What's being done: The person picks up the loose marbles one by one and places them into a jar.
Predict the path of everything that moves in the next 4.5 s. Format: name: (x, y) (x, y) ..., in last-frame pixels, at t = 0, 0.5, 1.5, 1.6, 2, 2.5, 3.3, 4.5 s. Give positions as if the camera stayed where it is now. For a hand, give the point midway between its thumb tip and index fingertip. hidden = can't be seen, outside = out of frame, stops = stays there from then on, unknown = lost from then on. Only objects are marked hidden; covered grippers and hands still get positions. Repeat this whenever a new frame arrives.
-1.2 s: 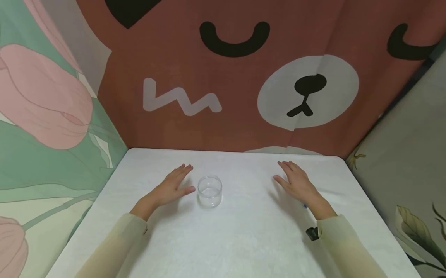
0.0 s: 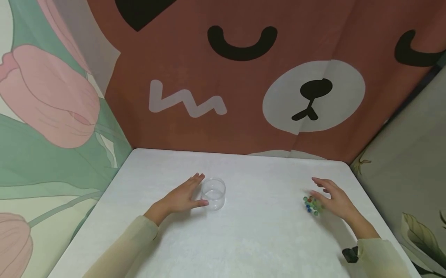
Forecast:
green glass marble: hidden (323, 207) (323, 207) (323, 207) (323, 207) (324, 207) (317, 198) (290, 192)
right hand: (314, 186) (326, 193) (326, 206) (325, 206) (325, 208) (325, 207) (318, 200) (292, 194)

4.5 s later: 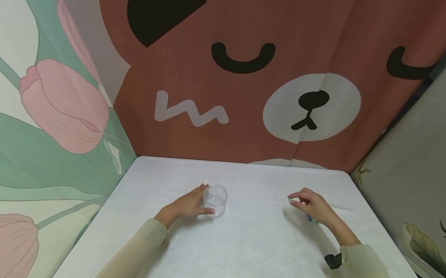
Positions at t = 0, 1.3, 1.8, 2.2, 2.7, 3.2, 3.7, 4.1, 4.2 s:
green glass marble: (291, 199) (272, 195) (265, 195) (260, 194) (253, 193) (247, 193) (241, 192) (232, 190) (230, 191)
right hand: (292, 201) (273, 197) (266, 196) (261, 195) (255, 194) (248, 193) (241, 193) (233, 191) (232, 191)

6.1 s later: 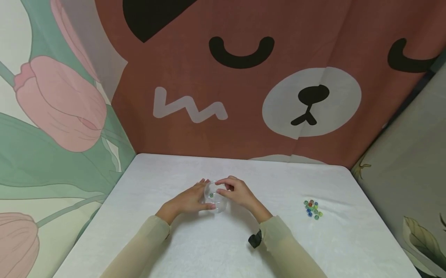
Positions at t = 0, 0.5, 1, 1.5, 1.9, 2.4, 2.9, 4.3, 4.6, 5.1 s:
right hand: (218, 188) (224, 186) (237, 185) (256, 186) (268, 187) (284, 187) (296, 188) (318, 198) (320, 200) (320, 201)

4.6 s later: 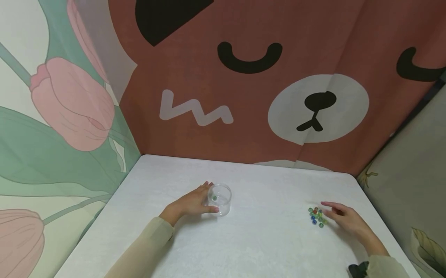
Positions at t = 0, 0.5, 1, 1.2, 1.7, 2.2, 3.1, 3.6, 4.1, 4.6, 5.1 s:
pale blue glass marble: (321, 210) (321, 210) (321, 210) (321, 210) (321, 211) (319, 207) (307, 202) (297, 201) (289, 201) (279, 199) (269, 197)
right hand: (325, 207) (325, 208) (323, 211) (322, 211) (324, 211) (322, 207) (307, 202) (299, 202) (290, 201) (281, 201) (270, 199)

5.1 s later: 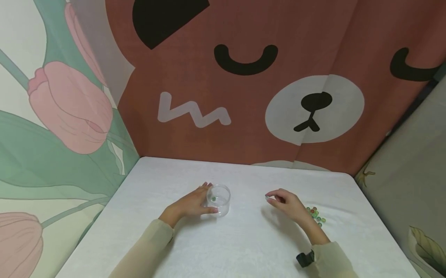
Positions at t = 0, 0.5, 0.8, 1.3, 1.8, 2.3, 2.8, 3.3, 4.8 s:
pale blue glass marble: (267, 198) (254, 194) (245, 192) (231, 190) (222, 189) (220, 189) (220, 214) stops
right hand: (269, 199) (255, 196) (246, 194) (232, 192) (223, 191) (221, 191) (221, 191) (230, 190) (270, 199)

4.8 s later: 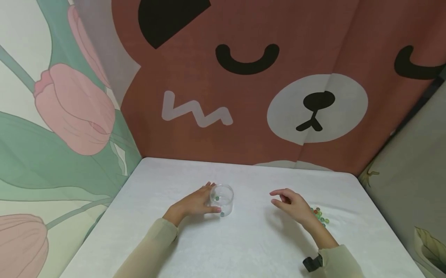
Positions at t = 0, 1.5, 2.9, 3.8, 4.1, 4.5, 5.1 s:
yellow-green glass marble: (327, 221) (327, 221) (327, 221) (325, 219) (324, 218) (324, 217) (319, 212)
right hand: (273, 199) (307, 207) (327, 218) (323, 220) (323, 219) (324, 218) (320, 213)

